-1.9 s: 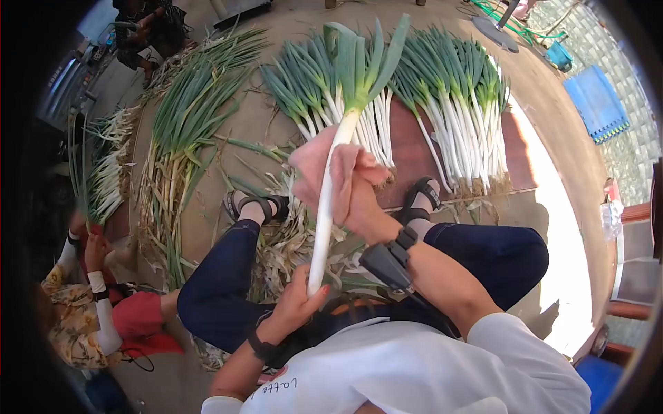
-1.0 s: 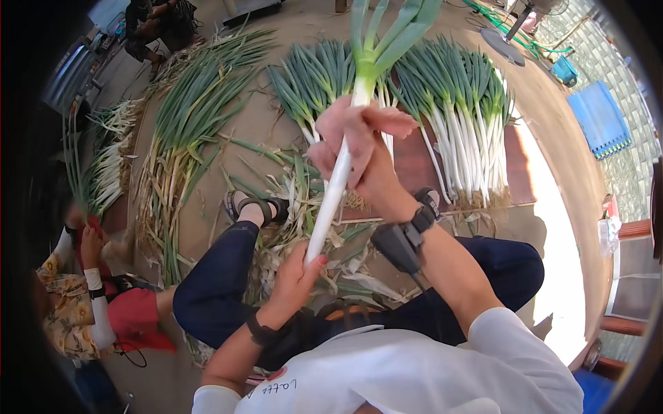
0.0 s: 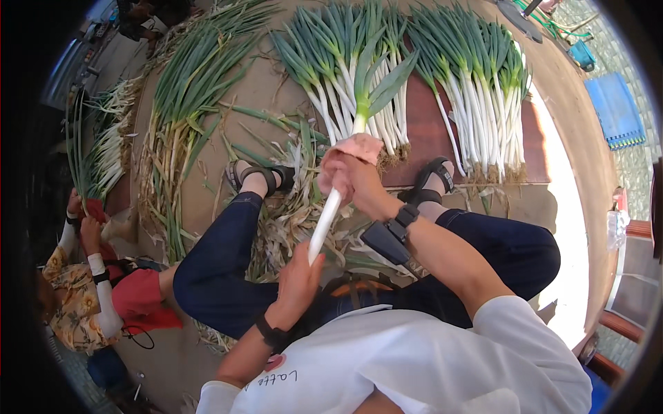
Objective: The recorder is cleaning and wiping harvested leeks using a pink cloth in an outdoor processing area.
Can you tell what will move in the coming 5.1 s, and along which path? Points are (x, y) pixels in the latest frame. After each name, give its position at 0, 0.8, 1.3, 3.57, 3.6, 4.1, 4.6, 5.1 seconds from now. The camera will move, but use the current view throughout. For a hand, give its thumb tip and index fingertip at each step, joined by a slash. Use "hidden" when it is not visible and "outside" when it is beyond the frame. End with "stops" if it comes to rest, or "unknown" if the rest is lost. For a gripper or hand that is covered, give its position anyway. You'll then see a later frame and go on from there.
pink cloth: (347, 162) (353, 121) (349, 168) (381, 126) (381, 125) (394, 126) stops
thick leek: (359, 126) (358, 122) (359, 121) (317, 92) (320, 93) (399, 141) (446, 110) (470, 89)
left hand: (320, 259)/(311, 245) (309, 235)/(334, 235) (333, 211)/(344, 229) (330, 138)/(330, 120) (338, 134)/(335, 117) (388, 113)/(396, 118) (319, 9)/(346, 18) outside
right hand: (341, 155)/(332, 159) (358, 108)/(336, 118) (348, 168)/(340, 164) (379, 140)/(372, 145) (376, 142)/(363, 149) (476, 202)/(458, 178) (581, 234)/(561, 214) (514, 191)/(503, 181)

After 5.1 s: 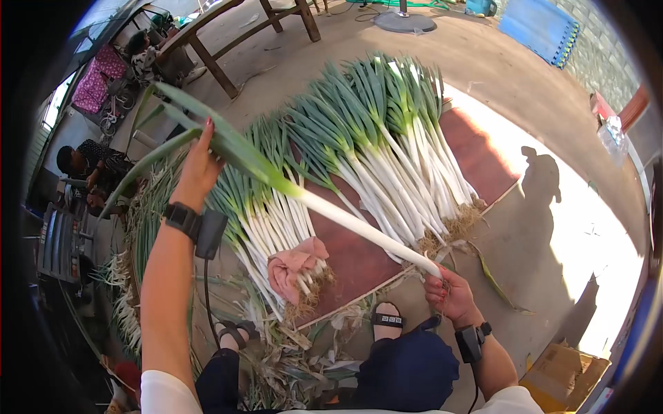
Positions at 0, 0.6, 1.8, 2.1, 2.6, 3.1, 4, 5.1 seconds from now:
pink cloth: (295, 267) (295, 267) (298, 265) (337, 284) (340, 286) (296, 307) (287, 250) (260, 280)
thick leek: (321, 206) (407, 136) (387, 161) (387, 161) (387, 161) (387, 161) (387, 161) hidden
slender curved leek: hidden hidden hidden hidden hidden (302, 208) (315, 206) (283, 258)
slender leek with bent leaves: hidden hidden hidden hidden hidden hidden (301, 212) (277, 273)
left hand: (209, 123)/(212, 122) (317, 189)/(315, 180) (290, 282)/(283, 273) (323, 299)/(319, 287) (333, 300)/(333, 290) (274, 321)/(276, 302) (300, 293)/(295, 269) (293, 295)/(300, 285)
right hand: (442, 269)/(425, 264) (443, 206)/(440, 205) (420, 249)/(420, 248) (392, 266)/(391, 261) (367, 249)/(369, 246) (315, 255)/(316, 260) (331, 244)/(335, 251) (285, 324)/(288, 326)

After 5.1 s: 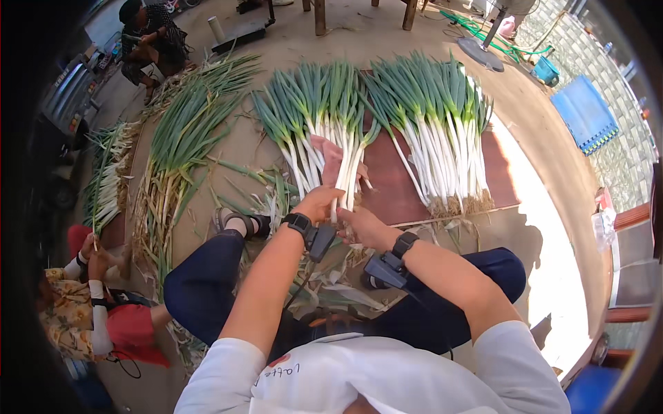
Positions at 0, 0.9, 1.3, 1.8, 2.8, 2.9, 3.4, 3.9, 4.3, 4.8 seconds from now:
pink cloth: (331, 160) (331, 160) (338, 162) (366, 159) (319, 172) (305, 185) (328, 166) (334, 181) (329, 126) (316, 228)
slender curved leek: (347, 160) (303, 163) (311, 168) (304, 166) (315, 193) (304, 205) (322, 186) (321, 204) (321, 175) (326, 184)
slender leek with bent leaves: (355, 160) (340, 159) (347, 173) stops
thin leek: (359, 157) (348, 153) (350, 167) stops
left hand: (343, 193)/(348, 190) (290, 189)/(300, 189) (276, 202)/(293, 201) (272, 199)/(290, 193) (280, 259)/(292, 250) (281, 257)/(293, 248) (275, 257)/(298, 247) (268, 282)/(282, 279) (295, 248)/(309, 255) (307, 257)/(315, 267)
right hand: (339, 207)/(335, 213) (313, 213)/(305, 216) (345, 174)/(350, 153) (367, 132)/(374, 129) (329, 162)/(330, 162) (314, 181)/(313, 177) (349, 157)/(345, 154) (337, 166)/(333, 165) (330, 138)/(324, 136) (314, 242)/(309, 241)

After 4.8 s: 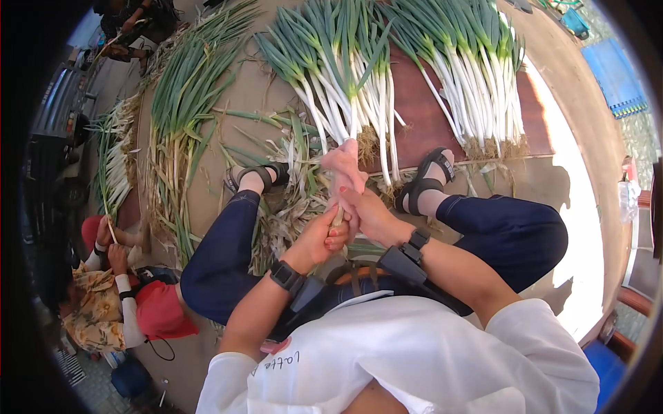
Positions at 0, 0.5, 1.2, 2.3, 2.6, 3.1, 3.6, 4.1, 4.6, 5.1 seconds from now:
pink cloth: (345, 173) (347, 106) (365, 160) (406, 106) stops
slender curved leek: (353, 122) (345, 125) (345, 100) (341, 118) (339, 119) (335, 120) (331, 123) (334, 124) (346, 114) (369, 103)
left hand: (336, 207)/(346, 219) (296, 247)/(306, 267) (331, 173)/(346, 176) (346, 198)/(350, 185) (348, 196)/(351, 187) (341, 193)/(346, 187) (341, 184)/(348, 184) (327, 183)/(341, 185) (348, 200)/(344, 216) (324, 201)/(315, 207)
right hand: (344, 190)/(338, 189) (350, 91)/(341, 88) (370, 160)/(357, 160) (348, 178)/(357, 179) (349, 180)/(355, 185) (351, 190)/(354, 188) (347, 202)/(349, 195) (363, 209)/(358, 206) (348, 171)/(338, 175) (379, 154)/(369, 155)

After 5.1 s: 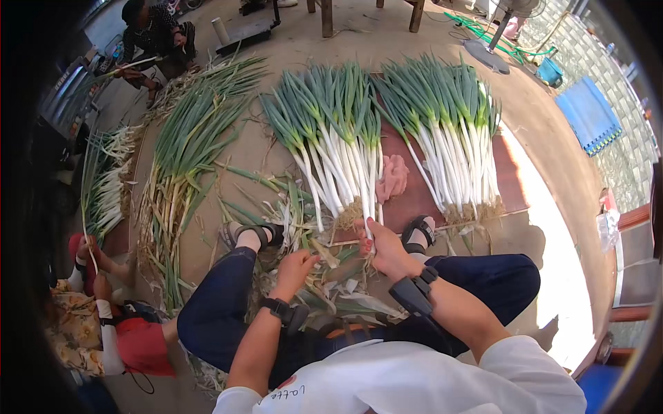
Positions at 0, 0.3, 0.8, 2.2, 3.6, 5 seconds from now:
pink cloth: (393, 178) (393, 178) (393, 178) (393, 178) (351, 227) (350, 179)
slender curved leek: (362, 176) (391, 176) (427, 143) (476, 152) hidden hidden
slender leek with bent leaves: (372, 176) (372, 176) (372, 176) (372, 176) (356, 181) (348, 167)
left hand: (317, 261)/(308, 266) (348, 208)/(353, 206) (336, 99)/(341, 99) (366, 207)/(357, 209) (325, 249)/(329, 265) (320, 277)/(336, 276)
right hand: (369, 221)/(360, 221) (418, 235)/(404, 229) (532, 225)/(516, 216) (469, 203)/(472, 201) (351, 216)/(342, 208) (360, 171)/(355, 168)

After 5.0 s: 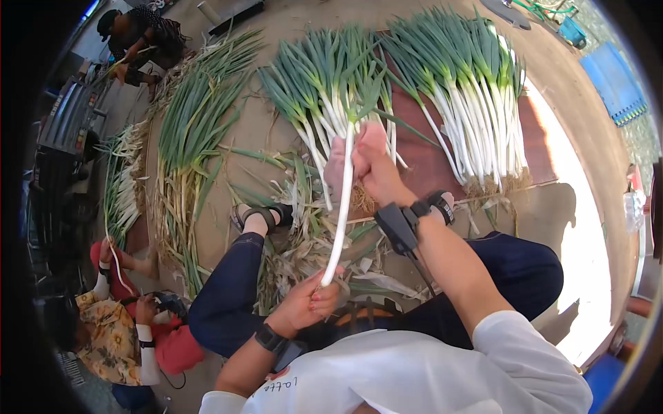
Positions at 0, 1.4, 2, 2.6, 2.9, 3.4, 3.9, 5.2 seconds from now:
pink cloth: (354, 157) (365, 141) stops
slender leek with bent leaves: (349, 145) (397, 154) (475, 109) (466, 102) (477, 116) outside (479, 38) (496, 120)
left hand: (322, 271)/(340, 270) (258, 74)/(281, 64) outside (439, 125)/(436, 127) (410, 145)/(411, 148) (373, 169)/(378, 174) (350, 191)/(355, 189) (339, 169)/(336, 150)
right hand: (364, 148)/(358, 145) (549, 256)/(532, 226) (524, 208)/(521, 195) (494, 156)/(494, 152) (496, 168)/(500, 165) (532, 13)/(528, 9) (512, 94)/(514, 83) (501, 195)/(501, 196)

